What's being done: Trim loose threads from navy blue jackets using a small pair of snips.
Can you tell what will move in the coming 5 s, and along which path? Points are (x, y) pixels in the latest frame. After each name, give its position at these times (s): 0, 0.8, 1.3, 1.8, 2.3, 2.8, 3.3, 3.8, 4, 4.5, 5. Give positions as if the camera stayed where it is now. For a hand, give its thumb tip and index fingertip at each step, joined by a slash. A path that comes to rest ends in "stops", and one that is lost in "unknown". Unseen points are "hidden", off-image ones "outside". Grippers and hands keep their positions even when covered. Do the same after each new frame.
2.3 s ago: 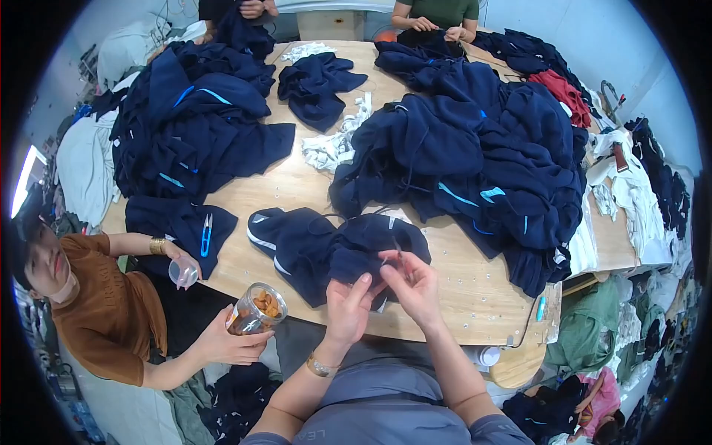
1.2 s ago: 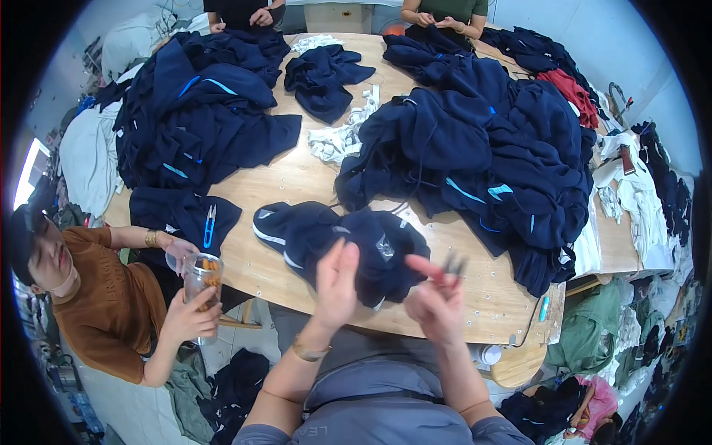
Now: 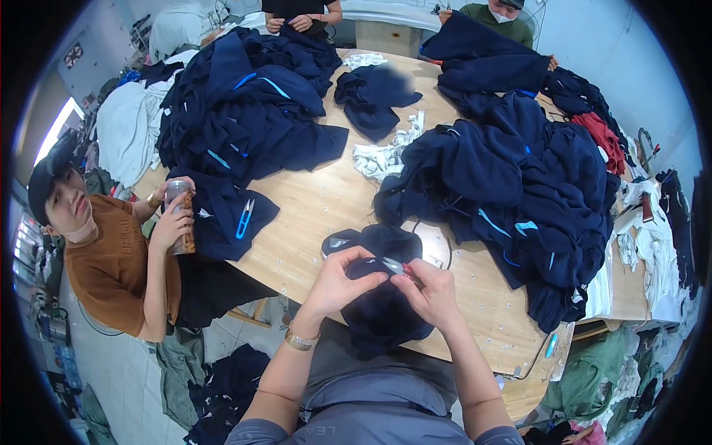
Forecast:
navy blue jacket: (382, 289) (389, 289) (373, 289) (376, 286) (375, 284) (399, 287) (400, 286) (418, 306) (419, 297) (405, 252) (399, 266)
red-handled thread snips: (403, 269) (439, 250) (432, 250) (450, 254) (445, 244) (494, 269) (449, 266) (405, 262) (443, 246) (479, 225) (471, 280)
left hand: (383, 277)/(377, 267) (378, 280)/(374, 266) (308, 280)/(304, 279) (312, 246)/(303, 235) (320, 263)/(316, 257) (329, 271)/(330, 270) (340, 255)/(343, 263) (380, 303)/(386, 292) (386, 294)/(376, 285) (350, 226)/(344, 229) (385, 256)/(405, 259)
right hand: (395, 277)/(410, 279) (423, 255)/(430, 259) (412, 258)/(430, 261) (427, 255)/(441, 263) (423, 252)/(436, 248) (473, 263)/(483, 267) (428, 264)/(441, 259) (395, 292)/(405, 268) (421, 283)/(438, 251) (466, 231)/(479, 225) (443, 283)/(460, 282)

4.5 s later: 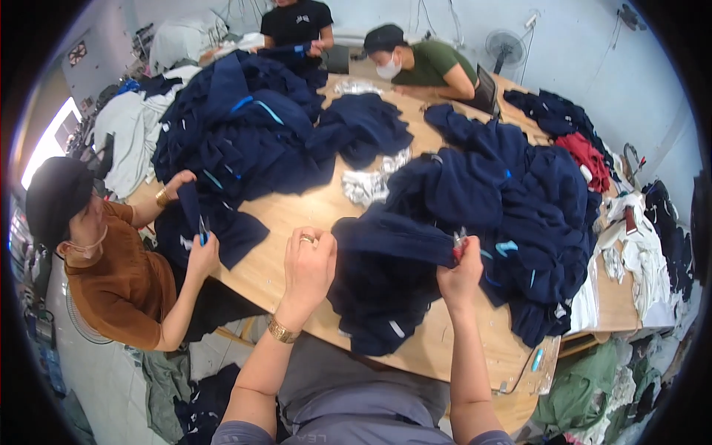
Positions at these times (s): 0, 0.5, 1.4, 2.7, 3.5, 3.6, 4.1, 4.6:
navy blue jacket: (387, 273) (382, 286) (375, 290) (382, 287) stops
red-handled thread snips: (458, 247) (452, 299) (412, 292) (414, 288) (418, 291) (410, 306) (414, 307) (393, 346)
left hand: (335, 248)/(329, 251) (368, 277)/(388, 281) (370, 306)/(396, 306) (373, 297)/(383, 307) (376, 294)/(384, 293) (372, 290)/(381, 288) (369, 287)/(377, 282) (371, 290)/(381, 294)
right hand: (446, 252)/(458, 246) (425, 302)/(442, 301) (399, 300)/(414, 299) (393, 291)/(406, 294) (388, 301)/(402, 303) (381, 316)/(396, 315) (405, 310)/(418, 313) (385, 331)/(382, 326)

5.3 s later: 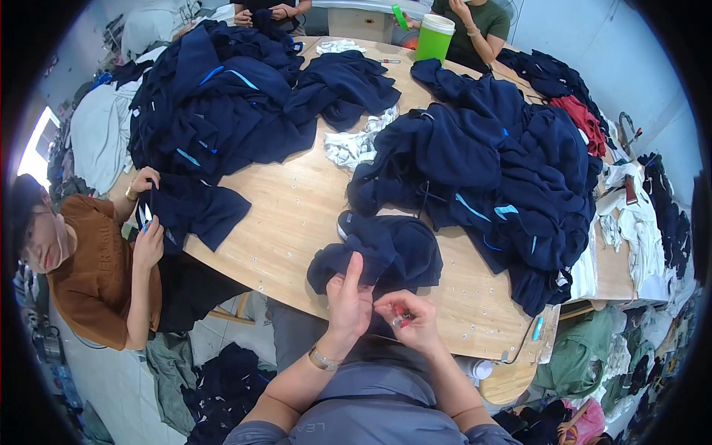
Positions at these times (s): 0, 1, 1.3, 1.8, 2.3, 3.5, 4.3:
red-handled thread snips: (399, 318) (398, 279) (401, 278) (415, 279) (386, 287) (440, 292) (415, 280)
left hand: (354, 255)/(366, 254) (349, 260)/(368, 262) (352, 259)/(372, 260) (359, 262)/(366, 246) (365, 262)/(357, 242) (370, 252)/(388, 253) (379, 265)/(388, 261)
right hand: (377, 309)/(378, 305) (385, 287)/(407, 287) (391, 281)/(408, 283) (395, 271)/(399, 266) (384, 283)/(385, 262) (421, 299)/(428, 300) (397, 284)/(425, 293)

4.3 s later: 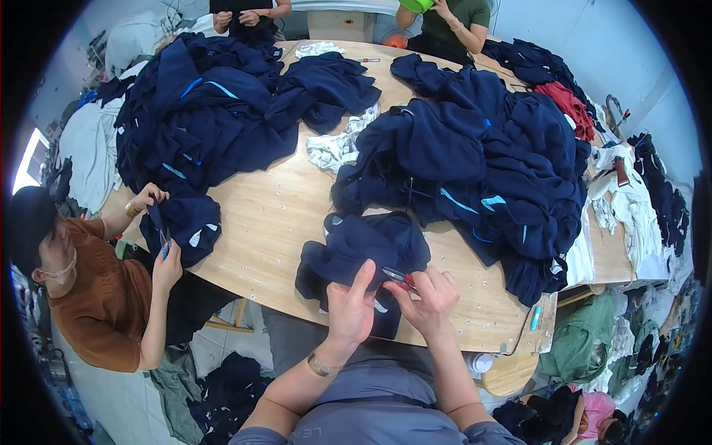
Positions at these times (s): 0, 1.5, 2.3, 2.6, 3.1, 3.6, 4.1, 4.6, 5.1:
red-handled thread snips: (403, 279) (405, 280) (403, 320) (402, 281) (395, 281) (395, 281) (394, 283) (406, 276) (382, 303)
left hand: (364, 267)/(373, 262) (358, 265)/(372, 257) (353, 262)/(364, 262) (354, 261)/(363, 273) (358, 265)/(367, 277) (359, 267)/(371, 277) (351, 265)/(365, 275) (357, 265)/(369, 271) (361, 263)/(369, 265)
right hand: (385, 284)/(414, 291) (386, 288)/(413, 291) (379, 335)/(392, 318) (390, 287)/(409, 288) (382, 290)/(406, 290) (382, 289)/(406, 289) (381, 292)/(405, 291) (387, 287)/(406, 287) (379, 297)/(382, 285)

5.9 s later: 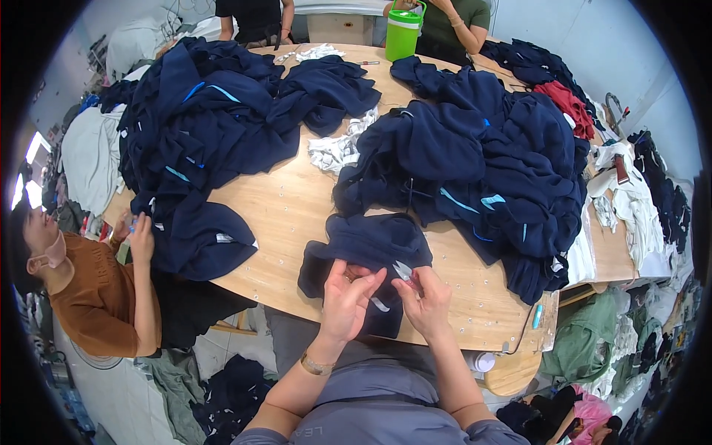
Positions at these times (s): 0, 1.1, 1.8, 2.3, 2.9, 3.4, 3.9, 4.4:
navy blue jacket: (366, 253) (366, 254) (366, 254) (366, 253) (364, 257) (370, 248) (351, 252) (352, 256)
red-handled thread snips: (407, 275) (410, 279) (399, 281) (393, 277) (427, 259) (509, 287) (425, 282) (421, 271)
left hand: (371, 276)/(362, 245) (381, 291)/(367, 252) (381, 288)/(367, 260) (384, 297)/(371, 256) (392, 306)/(379, 270) (295, 217)/(344, 208) (347, 250)/(365, 241) (342, 248)/(367, 250)
right hand: (393, 281)/(411, 283) (397, 285)/(416, 285) (390, 288)/(408, 286) (384, 283)/(404, 285) (406, 265)/(417, 257) (474, 287)/(479, 284) (401, 273)/(407, 254) (405, 273)/(413, 272)

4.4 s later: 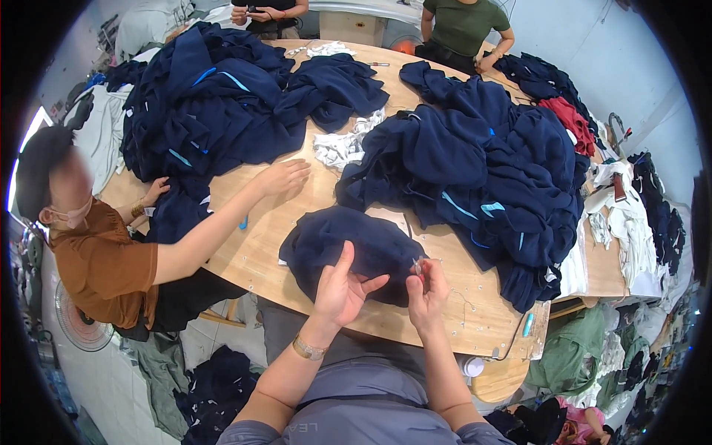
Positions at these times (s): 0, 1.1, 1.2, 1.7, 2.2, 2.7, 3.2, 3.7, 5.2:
red-handled thread snips: (421, 270) (402, 274) (400, 274) (425, 270) (386, 300) (403, 275) (392, 277) (389, 277) (398, 271)
left hand: (345, 243)/(369, 246) (355, 250)/(372, 247) (356, 250)/(371, 248) (344, 256)/(379, 250) (341, 264)/(382, 285) (349, 250)/(367, 250) (347, 252)/(350, 290) (350, 261)/(361, 289) (362, 245)/(373, 241)
right hand: (405, 272)/(413, 271) (388, 280)/(407, 278) (386, 280)/(406, 278) (405, 271)/(417, 273) (386, 293)/(384, 275) (388, 284)/(407, 282) (379, 286)/(402, 282) (379, 286)/(400, 282) (385, 279)/(408, 281)

